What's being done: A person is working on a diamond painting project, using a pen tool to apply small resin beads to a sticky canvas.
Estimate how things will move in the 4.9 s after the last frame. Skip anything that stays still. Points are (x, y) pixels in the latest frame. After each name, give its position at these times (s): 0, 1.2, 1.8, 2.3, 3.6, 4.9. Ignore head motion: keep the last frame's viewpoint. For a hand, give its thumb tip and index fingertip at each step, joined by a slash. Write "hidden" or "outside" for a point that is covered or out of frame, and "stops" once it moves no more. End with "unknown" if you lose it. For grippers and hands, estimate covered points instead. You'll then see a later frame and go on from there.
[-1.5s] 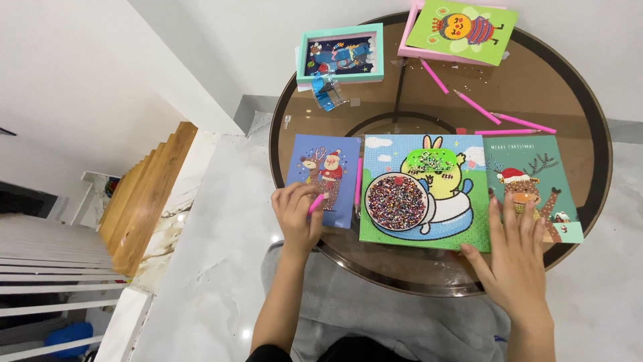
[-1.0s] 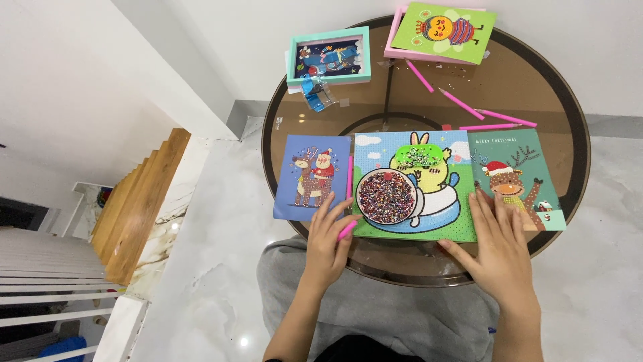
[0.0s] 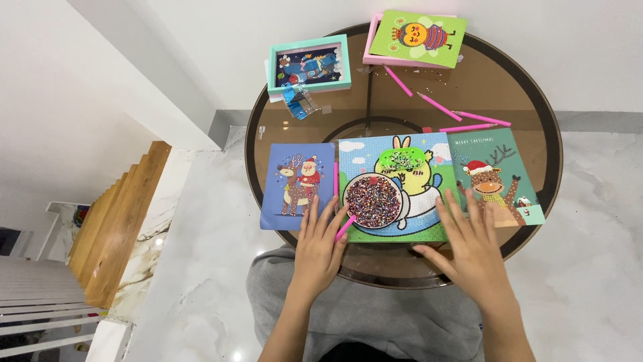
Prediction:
pink diamond painting pen: (346, 227) (353, 212) (349, 215) (353, 216) (398, 256) (403, 110)
left hand: (346, 234)/(347, 205) (355, 223)/(344, 189) (352, 224)/(345, 192) (354, 226)/(348, 193) (362, 239)/(404, 231) (391, 102)/(402, 76)
right hand: (417, 252)/(437, 198) (406, 238)/(427, 196) (411, 235)/(426, 198) (412, 233)/(424, 195) (414, 235)/(426, 193) (396, 103)/(407, 67)

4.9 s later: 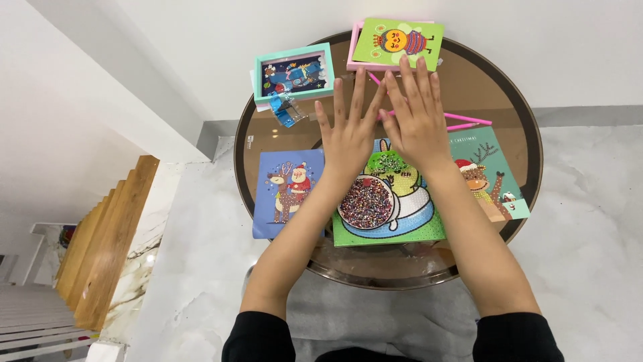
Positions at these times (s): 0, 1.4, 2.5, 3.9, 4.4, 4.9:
pink diamond painting pen: (387, 115) (405, 125) (412, 132) (352, 98) stops
left hand: (375, 107)/(384, 81) (381, 121)/(393, 92) (394, 136)/(407, 113) (351, 105)/(346, 75) (353, 107)/(351, 77) (354, 108)/(352, 78)
right hand: (379, 108)/(387, 73) (387, 108)/(387, 85) (385, 120)/(381, 98) (374, 109)/(372, 77) stops

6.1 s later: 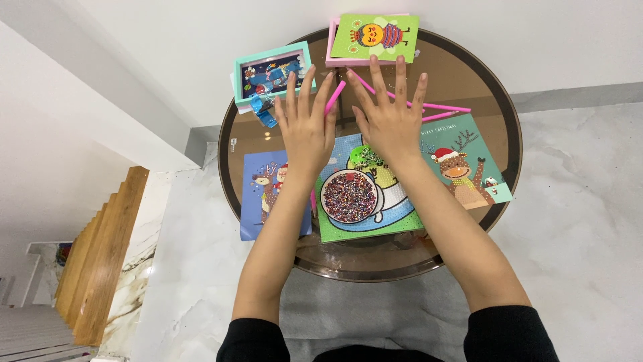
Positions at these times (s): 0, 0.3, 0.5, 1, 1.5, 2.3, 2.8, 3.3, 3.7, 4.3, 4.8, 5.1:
pink diamond painting pen: (335, 98) (342, 102) (342, 103) (364, 117) (410, 146) (410, 150) (410, 153) (409, 154) (409, 152) (410, 151) (356, 111) (348, 108)
left hand: (332, 105)/(330, 76) (340, 108)/(341, 82) (339, 108)/(342, 83) (358, 113)/(358, 85) (392, 142)/(412, 112) (380, 145)/(399, 116) (388, 154)/(397, 121) (381, 155)/(391, 127) (379, 155)/(390, 126) (378, 156)/(387, 129) (345, 120)/(346, 97) (346, 116)/(348, 97)
right hand: (351, 103)/(347, 70) (351, 102)/(347, 68) (353, 102)/(351, 68) (377, 91)/(385, 50) (439, 81)/(353, 95) (398, 116)/(346, 107) (392, 106)/(338, 117) (383, 111)/(335, 126) (381, 112)/(334, 128) (380, 114)/(334, 132) (362, 118)/(367, 111) (350, 136)/(357, 101)

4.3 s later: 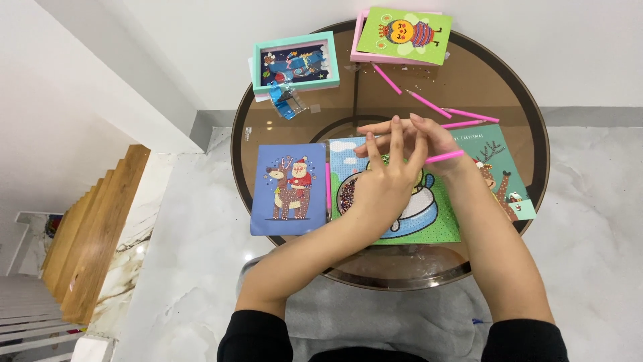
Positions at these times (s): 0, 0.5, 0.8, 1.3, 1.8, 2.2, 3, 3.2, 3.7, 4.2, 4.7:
pink diamond painting pen: (442, 157) (390, 110) (384, 106) (384, 106) (384, 106) (395, 123) (389, 122) (388, 121) (387, 120) stops
left hand: (406, 159)/(420, 132) (378, 118)/(381, 94) (382, 114)/(385, 93) (385, 113)/(389, 91) (385, 115)/(389, 93) (398, 128)/(405, 99) (395, 127)/(404, 97) (394, 126)/(400, 97) (391, 125)/(399, 97) stops
right hand: (415, 115)/(361, 129) (393, 117)/(396, 110) (378, 135)/(391, 99) (375, 144)/(385, 105) (373, 145)/(382, 109) (371, 147)/(384, 123) (370, 150)/(384, 128) (371, 154)/(383, 128) (368, 157)/(380, 132) (367, 159)/(376, 141) (366, 166)/(376, 146)

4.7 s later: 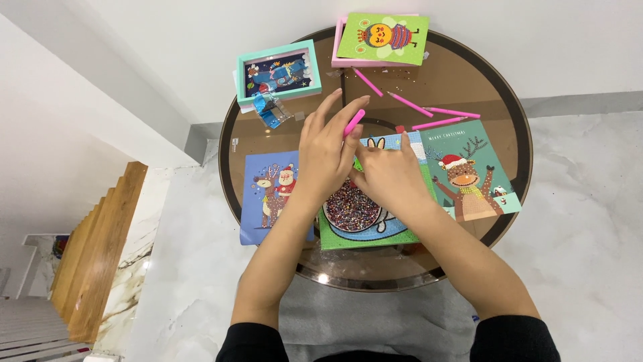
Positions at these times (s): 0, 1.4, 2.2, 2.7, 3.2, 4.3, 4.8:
pink diamond painting pen: (354, 123) (347, 120) (346, 135) (318, 128) (311, 123) stops
left hand: (359, 128)/(365, 100) (351, 123)/(358, 99) (350, 133)/(358, 101) (327, 124)/(337, 94) (320, 121)/(331, 91) stops
right hand: (346, 169)/(356, 149) (333, 183)/(335, 152) (329, 184)/(330, 154) (332, 188)/(337, 152) (341, 178)/(346, 139) (342, 176)/(358, 142) (341, 179)/(358, 142)

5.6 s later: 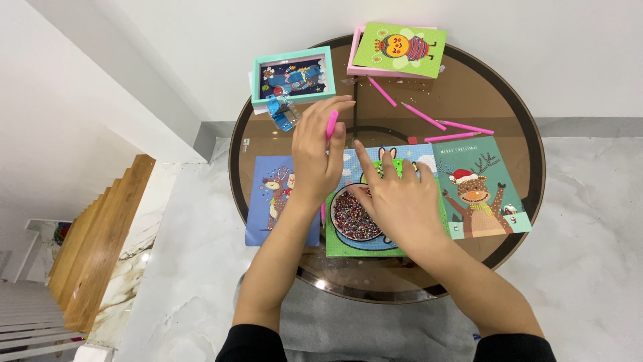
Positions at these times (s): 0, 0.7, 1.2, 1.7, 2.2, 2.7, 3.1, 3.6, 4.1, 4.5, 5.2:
pink diamond painting pen: (331, 126) (330, 124) (329, 124) (329, 124) (328, 125) (295, 115) (297, 115) (307, 114) (324, 149) (386, 156) (399, 135)
left hand: (339, 125)/(353, 102) (338, 124)/(351, 102) (339, 123)/(350, 100) (339, 123)/(350, 100) (339, 123)/(350, 100) (309, 117)/(333, 95) (311, 116)/(335, 94) (322, 117)/(343, 98) (337, 159)/(378, 156) (390, 159)/(397, 131) (391, 168)/(370, 141)
right hand: (352, 185)/(356, 145) (342, 186)/(344, 146) (342, 188)/(341, 147) (341, 189)/(341, 147) (344, 186)/(346, 148) (336, 219)/(330, 175) (635, 194)/(502, 203) (639, 180)/(526, 181) (618, 149)/(513, 176) (393, 154)/(385, 121) (370, 137)/(391, 156)

